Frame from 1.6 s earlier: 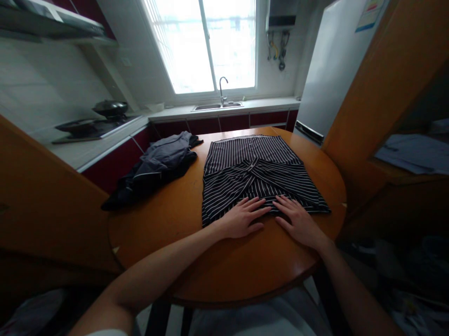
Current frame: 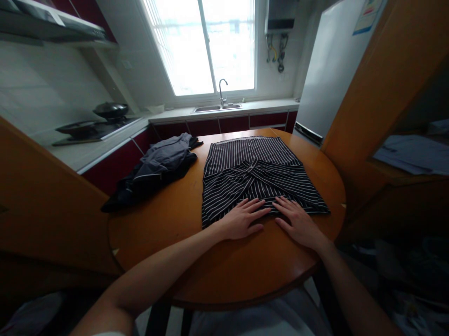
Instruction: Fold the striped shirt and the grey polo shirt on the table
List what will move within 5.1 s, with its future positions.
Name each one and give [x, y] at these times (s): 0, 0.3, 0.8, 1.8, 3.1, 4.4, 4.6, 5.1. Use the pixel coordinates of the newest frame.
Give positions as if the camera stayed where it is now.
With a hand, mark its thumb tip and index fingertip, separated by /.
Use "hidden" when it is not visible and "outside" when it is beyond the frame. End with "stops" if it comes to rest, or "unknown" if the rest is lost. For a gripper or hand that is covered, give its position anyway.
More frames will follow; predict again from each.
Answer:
black and white striped shirt: [256, 175] [256, 175] [256, 175] [256, 175] [256, 175] [256, 175] [256, 175] [255, 187]
right hand: [277, 218]/[271, 204] [277, 218]/[271, 204] [277, 218]/[271, 204] [277, 218]/[271, 204] [308, 222]/[295, 210] [323, 209]/[308, 208] [323, 209]/[309, 207] [330, 213]/[325, 218]

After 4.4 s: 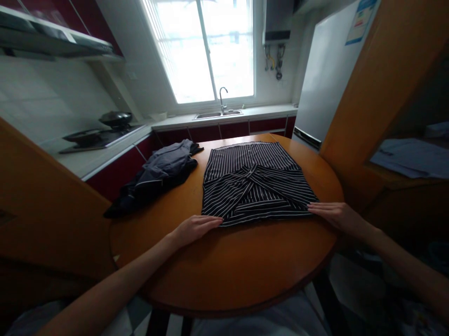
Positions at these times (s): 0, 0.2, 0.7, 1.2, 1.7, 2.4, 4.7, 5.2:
black and white striped shirt: [255, 180] [255, 180] [253, 192] [252, 185] [250, 181] [250, 181] [246, 188] [245, 198]
left hand: [212, 227]/[224, 223] [210, 223]/[220, 220] [203, 224]/[205, 226] [218, 180]/[215, 185] [218, 174]/[215, 177] [219, 171]/[218, 168] [177, 228]/[180, 230] [199, 190]/[199, 188]
right hand: [321, 213]/[307, 212] [322, 213]/[308, 212] [327, 217]/[323, 222] [289, 177]/[295, 181] [282, 169]/[285, 170] [278, 163]/[281, 164] [309, 213]/[310, 220] [282, 177]/[282, 181]

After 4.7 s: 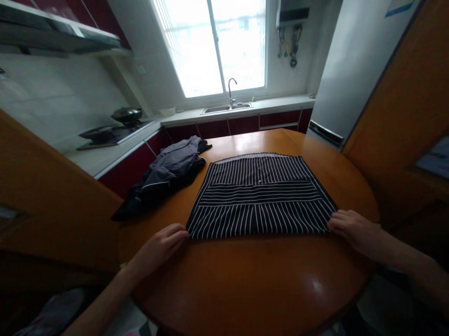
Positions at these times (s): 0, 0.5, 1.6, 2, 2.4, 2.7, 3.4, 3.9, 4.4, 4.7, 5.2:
black and white striped shirt: [260, 194] [258, 204] [258, 202] [259, 202] [259, 199] [259, 199] [259, 199] [261, 200] [261, 218] [259, 197] [253, 190]
left hand: [184, 238]/[189, 239] [208, 195]/[207, 191] [214, 189]/[213, 192] [214, 188]/[214, 190] [251, 215]/[257, 198] [259, 232]/[261, 210] [185, 251]/[195, 232] [180, 241]/[199, 232] [169, 253]/[168, 257] [185, 191]/[186, 194] [203, 178]/[199, 181]
right hand: [335, 226]/[335, 235] [300, 181]/[300, 186] [304, 183]/[302, 186] [302, 183]/[301, 186] [274, 205]/[267, 185] [269, 228]/[268, 203] [327, 238]/[314, 219] [347, 233]/[327, 224] [366, 225]/[354, 222] [323, 164]/[323, 165] [291, 162]/[294, 162]

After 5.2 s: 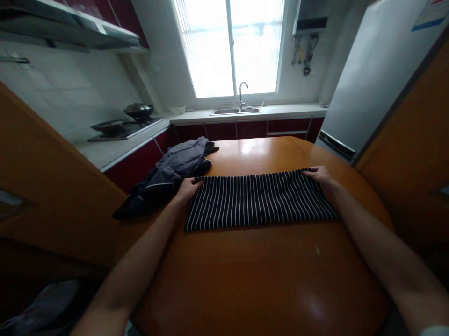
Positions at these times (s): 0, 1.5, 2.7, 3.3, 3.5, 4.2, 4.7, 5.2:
left hand: [208, 182]/[203, 185] [237, 197]/[237, 186] [225, 195]/[222, 186] [221, 189]/[219, 181] [241, 203]/[241, 191] [243, 206]/[244, 195] stops
right hand: [300, 173]/[303, 174] [271, 188]/[270, 179] [286, 186]/[288, 178] [296, 177]/[298, 169] [265, 194]/[260, 184] [259, 201]/[257, 190] [282, 185]/[284, 179] [284, 183]/[286, 177]

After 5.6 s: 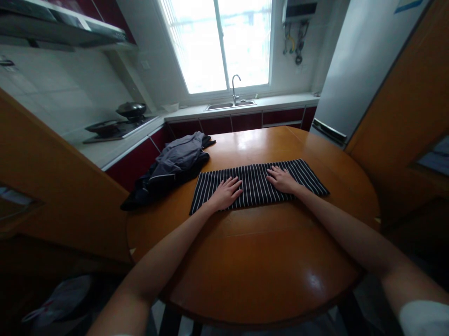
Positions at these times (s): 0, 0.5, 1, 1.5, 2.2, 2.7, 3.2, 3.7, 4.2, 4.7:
right hand: [267, 177]/[267, 171] [286, 168]/[291, 164] [265, 179]/[265, 172] [271, 176]/[273, 170] [271, 176]/[273, 170] [271, 176]/[273, 170] [282, 169]/[285, 165] [276, 170]/[276, 165] [253, 191]/[251, 181] [254, 188]/[256, 177]

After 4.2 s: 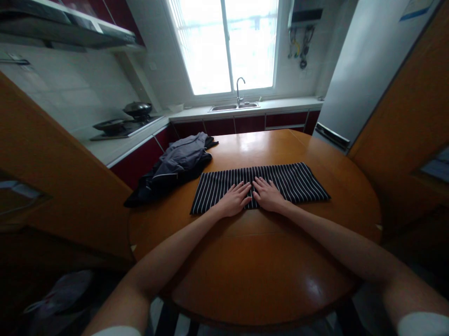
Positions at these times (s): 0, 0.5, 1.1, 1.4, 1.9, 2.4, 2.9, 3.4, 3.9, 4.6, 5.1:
left hand: [251, 198]/[253, 186] [251, 198]/[252, 186] [251, 198]/[253, 186] [256, 206]/[258, 189] [258, 213]/[257, 188] [249, 203]/[263, 194] [196, 207]/[208, 198] [192, 189]/[197, 185] [201, 170]/[196, 171] [234, 174]/[233, 164] [260, 187]/[262, 178]
right hand: [254, 193]/[252, 182] [255, 190]/[257, 179] [287, 172]/[293, 167] [264, 182]/[262, 174] [258, 188]/[257, 179] [276, 203]/[272, 186] [323, 195]/[309, 189] [328, 177]/[319, 175] [324, 153]/[323, 154] [283, 164]/[285, 159] [265, 181]/[264, 173]

